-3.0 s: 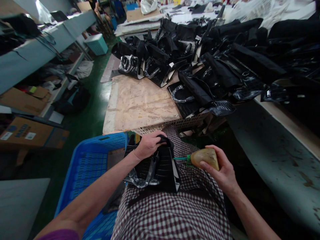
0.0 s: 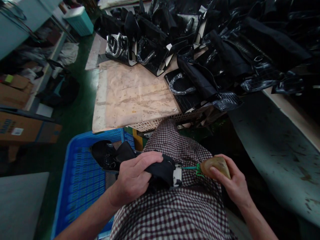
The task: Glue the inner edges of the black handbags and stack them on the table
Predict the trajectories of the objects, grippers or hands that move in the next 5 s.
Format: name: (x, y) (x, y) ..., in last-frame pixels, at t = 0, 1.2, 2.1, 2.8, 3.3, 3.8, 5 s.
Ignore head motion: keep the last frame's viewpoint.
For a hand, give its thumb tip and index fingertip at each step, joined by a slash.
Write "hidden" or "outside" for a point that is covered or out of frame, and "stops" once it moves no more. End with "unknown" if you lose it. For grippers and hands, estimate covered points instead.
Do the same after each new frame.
black handbag: (139, 167) (138, 168) (137, 170) (136, 172) (135, 174) (133, 177) (133, 176)
glue bottle with green nozzle: (213, 167) (215, 175) (216, 178) (212, 176) (212, 174) (215, 177) (214, 179)
left hand: (147, 168)/(162, 162) (149, 171)/(161, 167) (149, 172)/(162, 168) (147, 177)/(161, 172) (148, 178)/(161, 175) (146, 186)/(159, 180) (146, 184)/(159, 179)
right hand: (212, 168)/(215, 159) (214, 175)/(218, 165) (215, 177)/(218, 167) (212, 177)/(217, 166) (211, 174)/(216, 164) (214, 177)/(217, 167) (214, 176)/(216, 169)

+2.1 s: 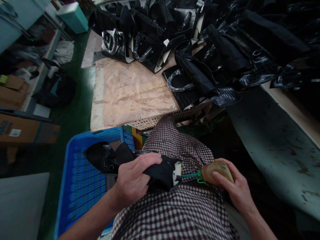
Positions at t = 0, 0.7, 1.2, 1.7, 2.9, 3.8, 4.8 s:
black handbag: (136, 167) (135, 169) (134, 171) (132, 174) stops
glue bottle with green nozzle: (215, 173) (211, 171) (211, 169) (214, 172) (213, 174) (211, 173) (212, 184)
left hand: (148, 169)/(161, 164) (146, 174)/(160, 168) (147, 175)/(160, 171) (145, 182)/(158, 176) stops
right hand: (214, 172)/(216, 163) (211, 172)/(215, 161) (210, 170)/(214, 159) (213, 172)/(216, 162) (213, 171)/(215, 164) (211, 171)/(215, 164) (213, 178)/(210, 171)

